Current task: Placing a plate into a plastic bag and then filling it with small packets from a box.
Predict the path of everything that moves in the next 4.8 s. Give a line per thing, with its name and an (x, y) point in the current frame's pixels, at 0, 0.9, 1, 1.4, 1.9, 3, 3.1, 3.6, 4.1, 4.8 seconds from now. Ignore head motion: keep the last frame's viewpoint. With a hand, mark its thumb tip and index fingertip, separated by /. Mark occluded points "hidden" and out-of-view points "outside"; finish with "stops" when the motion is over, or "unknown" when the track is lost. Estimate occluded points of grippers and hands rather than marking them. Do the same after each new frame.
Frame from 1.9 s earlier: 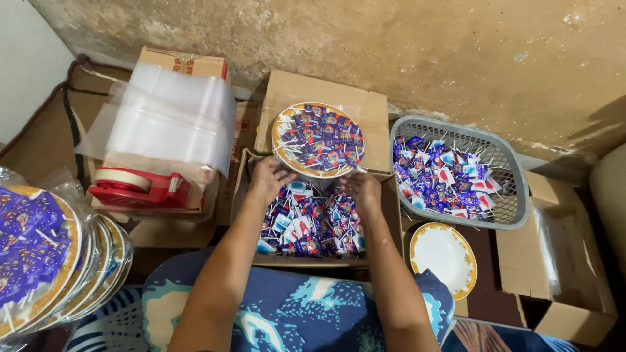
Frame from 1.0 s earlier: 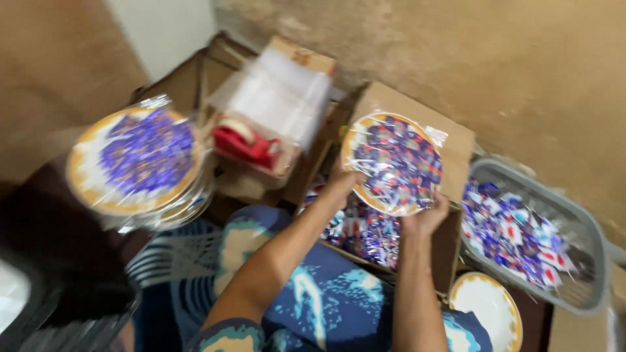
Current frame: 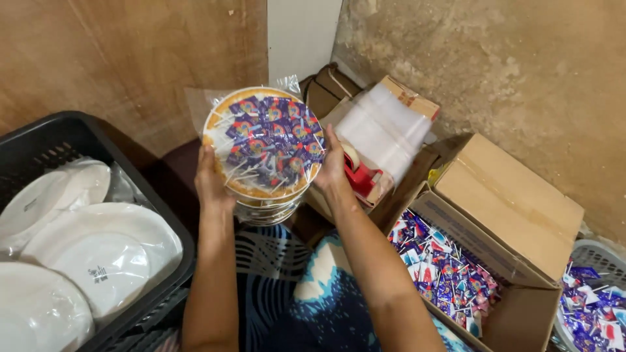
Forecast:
bagged plate filled with purple lollipop packets: (264, 143) (268, 157) stops
empty white plate with orange rim: outside outside outside outside outside outside outside outside (531, 207) (510, 211)
left hand: (208, 146)/(209, 135) (222, 165)/(194, 140) (222, 164)/(195, 139) (222, 163)/(200, 141) (445, 199)/(450, 185) outside outside outside (487, 192)/(495, 182) (453, 171)/(452, 161)
right hand: (327, 125)/(302, 126) (319, 136)/(316, 129) (320, 137)/(316, 129) (350, 145)/(348, 136) (501, 227)/(503, 220) outside outside outside (549, 239)/(570, 242) (545, 243)/(570, 251)

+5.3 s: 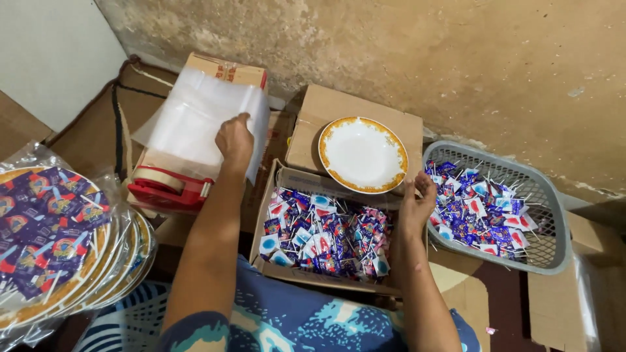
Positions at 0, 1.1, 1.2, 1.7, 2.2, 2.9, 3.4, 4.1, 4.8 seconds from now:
clear plastic bag: (207, 122) (332, 178) (339, 176) (352, 211) (380, 170) (373, 174) (365, 187) (441, 67) (362, 136)
left hand: (242, 127)/(248, 119) (303, 111)/(315, 127) (303, 116)/(312, 125) (311, 177)/(311, 165) (319, 139)/(328, 129) (328, 175)/(318, 141) (330, 126)/(312, 107) (359, 54)/(343, 6) (318, 177)/(296, 152)
right hand: (408, 180)/(421, 173) (366, 187)/(374, 176) (385, 181)/(380, 186) (412, 207)/(414, 203) (454, 185)/(456, 182) (421, 203)/(425, 196) (415, 194)/(416, 189) (498, 102)/(501, 89) (399, 200)/(419, 191)

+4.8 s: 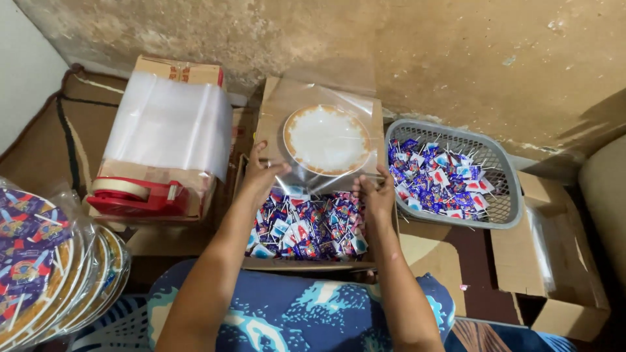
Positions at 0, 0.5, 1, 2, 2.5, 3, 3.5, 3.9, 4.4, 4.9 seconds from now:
clear plastic bag: (323, 122) (320, 156) (320, 164) (321, 160) (326, 156) stops
left hand: (285, 167)/(261, 145) (285, 172)/(252, 139) (283, 178)/(265, 137) (279, 170)/(273, 159) (278, 171)/(284, 164) (286, 171)/(285, 165) (292, 185)/(287, 162) (288, 170)/(287, 168) (292, 181)/(285, 160) (283, 170)/(283, 164)
right hand: (365, 179)/(382, 169) (368, 187)/(384, 177) (363, 195)/(369, 183) (350, 199)/(359, 186) (355, 196)/(364, 186) (363, 194)/(366, 189) (353, 201)/(367, 184) (366, 192)/(366, 189) (360, 198)/(366, 184) (363, 197)/(369, 185)

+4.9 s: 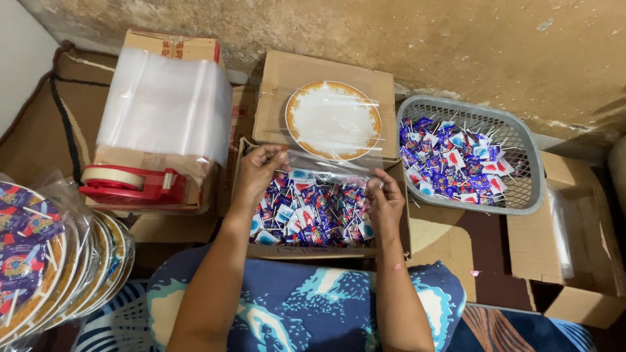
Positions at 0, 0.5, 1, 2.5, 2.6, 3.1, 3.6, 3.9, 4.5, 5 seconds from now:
left hand: (283, 155)/(284, 148) (284, 151)/(285, 151) (284, 149)/(285, 151) (289, 151)/(290, 153) (290, 152)/(291, 153) (291, 153)/(292, 152) (294, 163)/(292, 151) (292, 159)/(291, 151) (294, 157)/(292, 153) (305, 172)/(304, 157)
right hand: (370, 183)/(377, 170) (375, 179)/(382, 167) (374, 183)/(375, 171) (355, 186)/(371, 167) (352, 186)/(367, 167) (352, 186)/(364, 170) (365, 180)/(371, 171) (364, 180)/(369, 171) (368, 179)/(368, 173) (376, 178)/(373, 174)

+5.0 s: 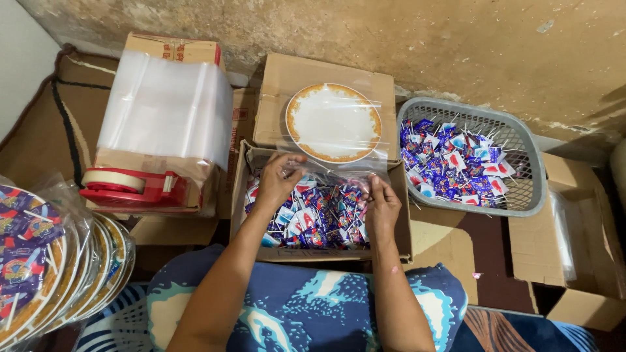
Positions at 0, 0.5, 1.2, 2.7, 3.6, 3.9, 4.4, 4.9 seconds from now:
empty white plate with orange rim: (334, 123) (334, 123) (334, 123) (334, 123) (332, 124) (337, 130) (383, 170) (370, 212)
clear plastic bag: (331, 139) (329, 137) (328, 139) (338, 78) (326, 100) (322, 101) (324, 104) (329, 106)
left hand: (305, 174)/(304, 159) (304, 162)/(300, 159) (289, 169)/(293, 156) (249, 33)/(261, 15) (275, 120)/(275, 120) (271, 118)/(273, 115) (286, 138)/(283, 137) (291, 140)/(295, 129)
right hand: (376, 180)/(373, 176) (363, 184)/(365, 174) (353, 189)/(365, 172) (431, 70)/(428, 50) (339, 153)/(359, 149) (356, 152)/(369, 153) (421, 187)/(437, 174) (416, 214)/(415, 192)

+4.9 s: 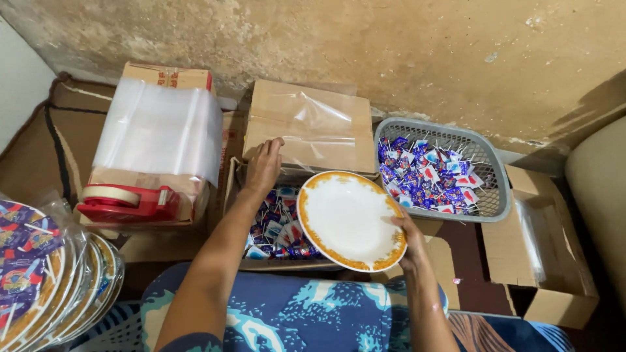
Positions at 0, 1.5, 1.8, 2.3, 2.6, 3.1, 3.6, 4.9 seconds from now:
empty white plate with orange rim: (352, 221) (325, 209) (331, 209) (326, 214) (322, 207) (318, 188) (331, 196) (330, 142)
clear plastic bag: (311, 125) (308, 127) (308, 127) (304, 123) (307, 125) (304, 121) (304, 123) (286, 96)
left hand: (277, 156)/(281, 146) (276, 149)/(280, 146) (277, 161)/(286, 154) (282, 157)/(286, 143) (287, 156)/(294, 132) (283, 158)/(284, 140) (271, 140)/(281, 130) (291, 136)/(297, 129)
right hand: (393, 219)/(392, 200) (360, 203)/(361, 192) (367, 205)/(369, 192) (362, 210)/(361, 198) (356, 198)/(351, 189) (354, 181)/(350, 173) (369, 194)/(367, 185) (298, 143)/(301, 122)

